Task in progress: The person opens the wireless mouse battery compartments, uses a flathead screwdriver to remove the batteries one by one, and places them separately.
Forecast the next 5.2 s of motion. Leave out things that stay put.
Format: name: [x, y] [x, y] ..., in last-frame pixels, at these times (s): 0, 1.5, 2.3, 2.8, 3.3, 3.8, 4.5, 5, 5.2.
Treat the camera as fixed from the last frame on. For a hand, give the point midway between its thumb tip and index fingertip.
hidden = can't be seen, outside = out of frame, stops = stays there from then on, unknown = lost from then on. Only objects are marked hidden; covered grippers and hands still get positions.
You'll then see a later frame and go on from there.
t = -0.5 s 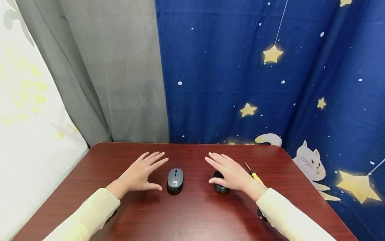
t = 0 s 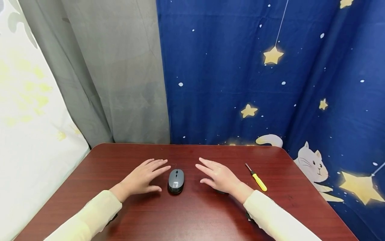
left hand: [162, 180] [166, 184] [167, 183] [168, 183] [168, 182] [168, 180] [169, 176] [169, 172] [170, 170]
right hand: [195, 175] [180, 186] [178, 185] [177, 184] [177, 183] [177, 181] [179, 176] [179, 173] [180, 171]

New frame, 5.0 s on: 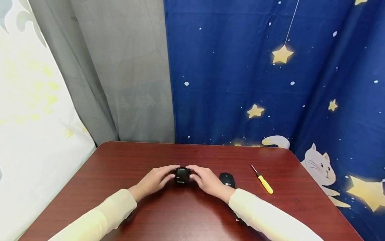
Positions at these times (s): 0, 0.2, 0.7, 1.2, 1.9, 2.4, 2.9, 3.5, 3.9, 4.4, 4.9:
gray and black wireless mouse: [182, 176] [182, 175] [184, 177] [187, 177] [191, 182] [193, 188] [195, 189] [195, 190] stops
black battery cover: hidden hidden [185, 166] [189, 167] [193, 171] [196, 176] [197, 177] [197, 177] stops
left hand: [173, 172] [174, 170] [175, 169] [178, 169] [182, 175] [186, 181] [189, 186] [190, 187] stops
right hand: [184, 173] [185, 171] [187, 169] [190, 170] [194, 174] [198, 179] [199, 180] [197, 179] stops

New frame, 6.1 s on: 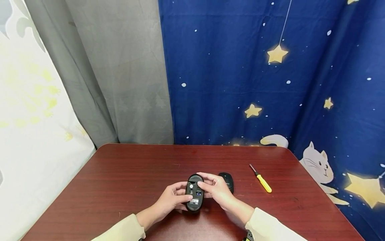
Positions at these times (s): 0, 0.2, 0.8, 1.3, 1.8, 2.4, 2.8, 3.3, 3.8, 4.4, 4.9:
gray and black wireless mouse: [194, 193] [194, 193] [193, 194] [193, 194] [193, 195] [192, 195] [191, 196] [190, 195] [189, 195] [187, 195] [184, 195]
black battery cover: [197, 179] [196, 179] [195, 179] [196, 178] [197, 175] [199, 171] [200, 168] [201, 165] [199, 164] [192, 167] [188, 169]
left hand: [189, 191] [189, 191] [187, 191] [188, 191] [187, 192] [186, 192] [186, 193] [185, 192] [183, 192] [181, 192] [179, 193]
right hand: [194, 179] [194, 180] [195, 181] [195, 180] [197, 178] [199, 174] [201, 171] [201, 165] [199, 165] [191, 167] [187, 171]

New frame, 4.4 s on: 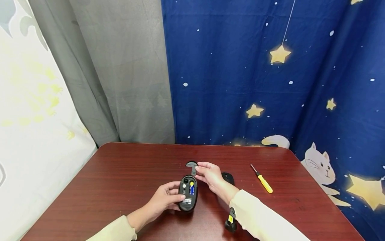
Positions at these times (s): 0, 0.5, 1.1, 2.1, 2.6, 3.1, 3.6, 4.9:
black battery cover: [193, 166] [190, 169] [191, 172] [189, 173] stops
right hand: [193, 167] [189, 170] [189, 174] [187, 177] [188, 177] [189, 175] [190, 176] [202, 166]

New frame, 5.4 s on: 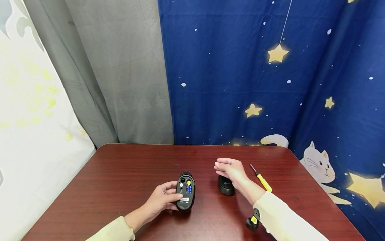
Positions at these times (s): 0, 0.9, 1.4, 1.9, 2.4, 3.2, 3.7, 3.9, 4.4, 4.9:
yellow-handled flathead screwdriver: [260, 177] [260, 177] [260, 177] [260, 177] [261, 179] [262, 179] [262, 179] [263, 178] [263, 173] [260, 167]
right hand: [213, 163] [244, 165] [259, 169] [263, 175] [262, 182] [261, 185] [262, 184] [263, 183] [264, 177] [261, 169]

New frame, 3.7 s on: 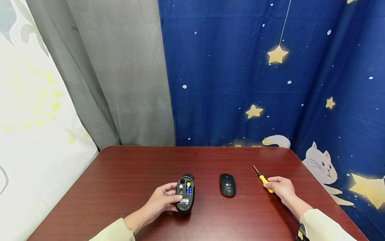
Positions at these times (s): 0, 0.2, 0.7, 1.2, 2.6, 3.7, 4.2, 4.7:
yellow-handled flathead screwdriver: [263, 179] [264, 178] [264, 173] [261, 167] [247, 165] [228, 164] [221, 164] [216, 163]
right hand: [264, 184] [265, 184] [265, 177] [262, 169] [252, 158] [232, 154] [224, 153] [220, 151]

